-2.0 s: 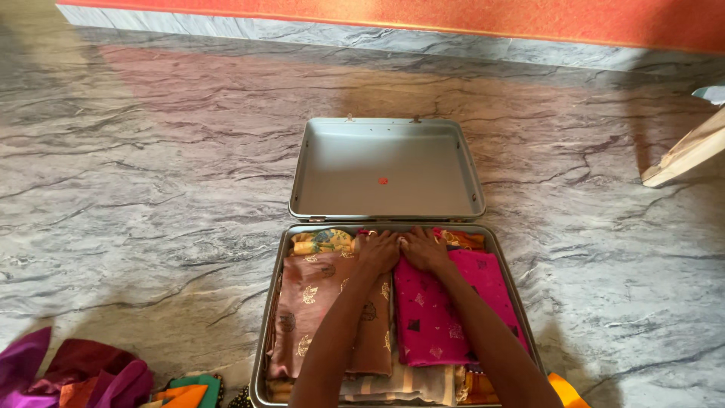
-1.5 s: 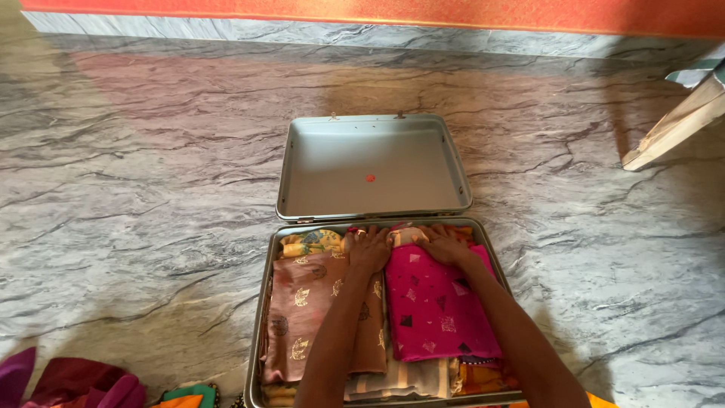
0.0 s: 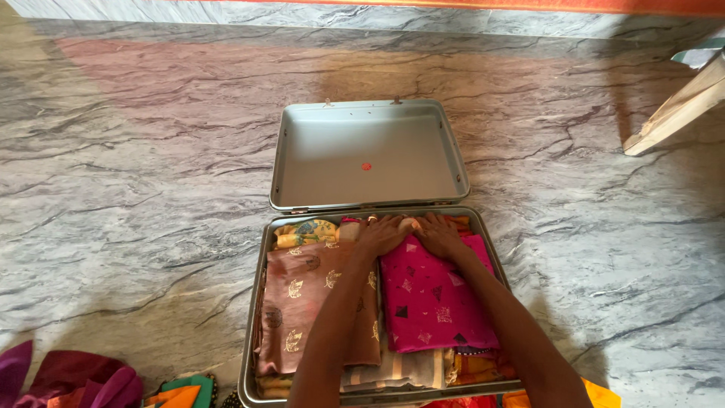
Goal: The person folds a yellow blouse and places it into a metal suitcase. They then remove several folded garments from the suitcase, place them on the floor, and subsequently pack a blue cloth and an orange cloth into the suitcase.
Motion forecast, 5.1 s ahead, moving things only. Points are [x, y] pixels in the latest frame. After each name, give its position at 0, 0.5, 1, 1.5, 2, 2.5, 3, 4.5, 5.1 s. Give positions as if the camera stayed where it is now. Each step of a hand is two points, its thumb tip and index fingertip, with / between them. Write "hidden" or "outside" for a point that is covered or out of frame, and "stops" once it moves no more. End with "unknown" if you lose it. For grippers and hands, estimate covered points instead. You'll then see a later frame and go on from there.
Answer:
left hand: [412, 229]/[400, 214] [416, 228]/[401, 215] [416, 227]/[401, 213] [415, 226]/[401, 212] [414, 227]/[400, 212] [413, 226]/[399, 211] [412, 226]/[398, 211] [403, 225]/[394, 214] [387, 238]/[376, 219]
right hand: [416, 228]/[417, 219] [430, 206]/[422, 198] [450, 222]/[451, 220] [454, 195]/[453, 194] [545, 244]/[552, 232] [446, 191]/[448, 189] [438, 178]/[435, 184] [411, 230]/[410, 213] [401, 232]/[399, 220]

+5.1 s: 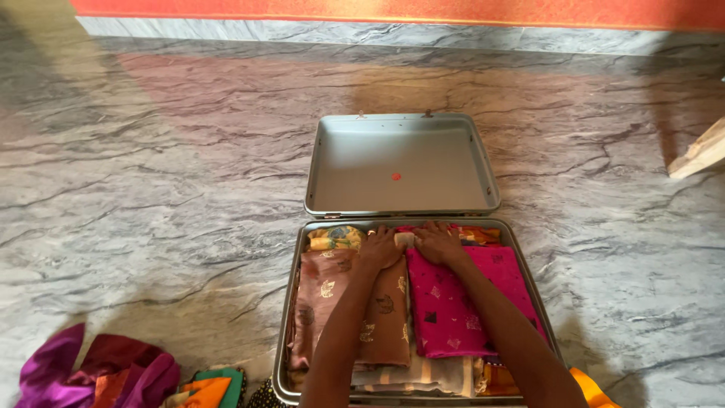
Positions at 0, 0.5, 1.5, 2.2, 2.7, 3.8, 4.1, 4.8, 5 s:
left hand: [404, 244]/[394, 226] [377, 242]/[366, 231] [394, 238]/[389, 225] [405, 232]/[403, 226] [398, 249]/[394, 239] [399, 360]/[392, 304] stops
right hand: [418, 239]/[416, 228] [420, 241]/[418, 228] [405, 242]/[397, 227] [421, 233]/[422, 229] [415, 249]/[423, 232] [433, 366]/[414, 301] [434, 366]/[416, 304] [479, 364]/[439, 302] [472, 351]/[441, 299]

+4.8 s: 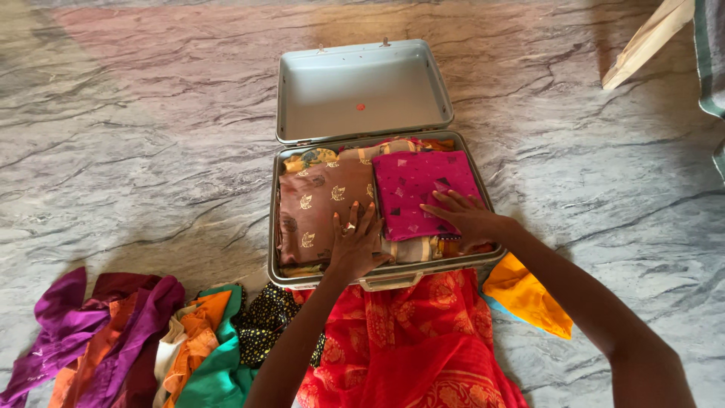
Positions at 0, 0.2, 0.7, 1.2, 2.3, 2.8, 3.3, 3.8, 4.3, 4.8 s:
left hand: [391, 259]/[381, 218] [391, 259]/[380, 218] [397, 260]/[384, 220] [337, 271]/[329, 218] [361, 272]/[338, 211] [362, 257]/[340, 208] [406, 294]/[397, 268] outside [449, 308]/[441, 274] [335, 231]/[314, 219]
right hand: [462, 255]/[424, 207] [455, 247]/[425, 204] [419, 264]/[394, 211] [395, 262]/[383, 211] [411, 266]/[394, 210] [421, 259]/[406, 209] [413, 242]/[417, 212] [414, 241]/[419, 210] [411, 242]/[418, 211] [409, 238]/[414, 209]

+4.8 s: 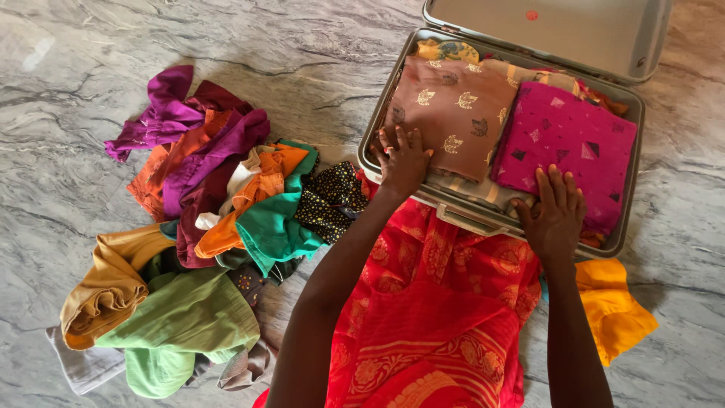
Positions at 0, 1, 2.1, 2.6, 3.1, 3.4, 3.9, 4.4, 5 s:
folded brown cloth with gold motifs: [449, 116] [449, 116] [449, 116] [449, 116] [449, 116] [444, 117] [466, 110] outside outside
left hand: [429, 153]/[414, 129] [423, 151]/[408, 125] [422, 159]/[409, 135] [423, 160]/[411, 135] [427, 158]/[414, 135] [424, 159]/[410, 138] [433, 158]/[396, 120] [415, 163]/[403, 142] [418, 162]/[405, 144]
right hand: [513, 202]/[541, 172] [539, 200]/[553, 178] [507, 184]/[544, 152] [511, 183]/[543, 156] [475, 129]/[505, 122] [462, 132]/[469, 129] [484, 127]/[486, 122] outside [641, 163]/[645, 158]

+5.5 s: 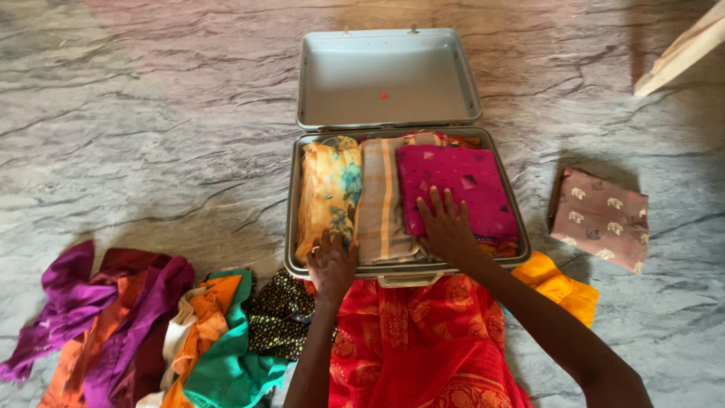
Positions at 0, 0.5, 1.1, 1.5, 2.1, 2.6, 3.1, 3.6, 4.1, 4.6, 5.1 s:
folded magenta patterned cloth: [455, 190] [455, 192] [564, 160] [667, 151] [622, 200] stops
folded grey cloth with orange stripes: [384, 202] [384, 202] [384, 202] [384, 202] [384, 202] [384, 202] [412, 201] [412, 200] [439, 211] [489, 266] outside
left hand: [355, 243]/[338, 232] [357, 244]/[340, 233] [353, 237]/[336, 228] [349, 242]/[332, 231] [355, 245]/[340, 237] [358, 244]/[341, 233] [353, 238]/[340, 228] [388, 221]/[380, 213] [401, 240]/[388, 225] [458, 323]/[458, 309] [397, 268]/[390, 247]
right hand: [416, 239]/[422, 199] [437, 216]/[441, 188] [625, 126]/[623, 125] [631, 174]/[640, 153] [441, 208]/[439, 197] [389, 262]/[375, 232] [420, 208]/[409, 200] [398, 269]/[390, 248] [473, 254]/[438, 242] [560, 296]/[535, 282] outside

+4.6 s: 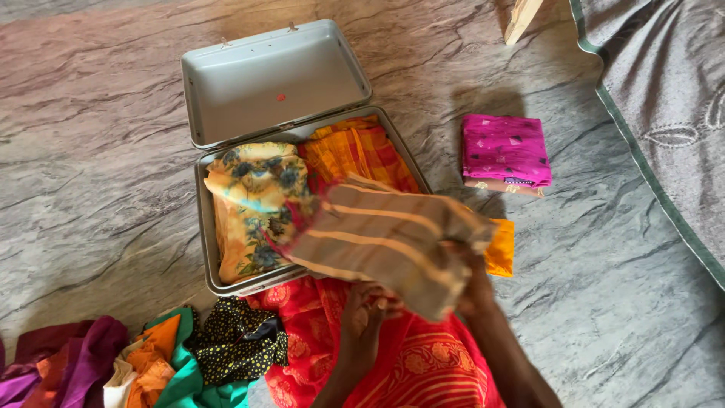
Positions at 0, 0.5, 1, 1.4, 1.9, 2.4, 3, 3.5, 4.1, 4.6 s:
folded grey cloth with orange stripes: [385, 240] [613, 196] [553, 258] [536, 255] stops
folded orange and red checked cloth: [360, 156] [360, 156] [360, 156] [360, 156] [343, 167] [343, 177] [473, 165] [607, 155] [518, 242] [518, 242]
left hand: [382, 301]/[384, 287] [328, 267]/[316, 249] [331, 274]/[316, 256] [339, 273]/[324, 255] [340, 271]/[327, 253] [337, 271]/[325, 253] [335, 275]/[324, 255] [324, 272]/[310, 254] [335, 282]/[321, 262] [280, 268]/[257, 260]
right hand: [468, 250]/[447, 244] [683, 165]/[669, 145] [546, 295]/[552, 295] [468, 209]/[482, 196] [378, 204]/[394, 179] [376, 203]/[379, 184] [496, 203]/[498, 201] [547, 218]/[551, 212] [424, 212]/[422, 198] [306, 246]/[303, 225]

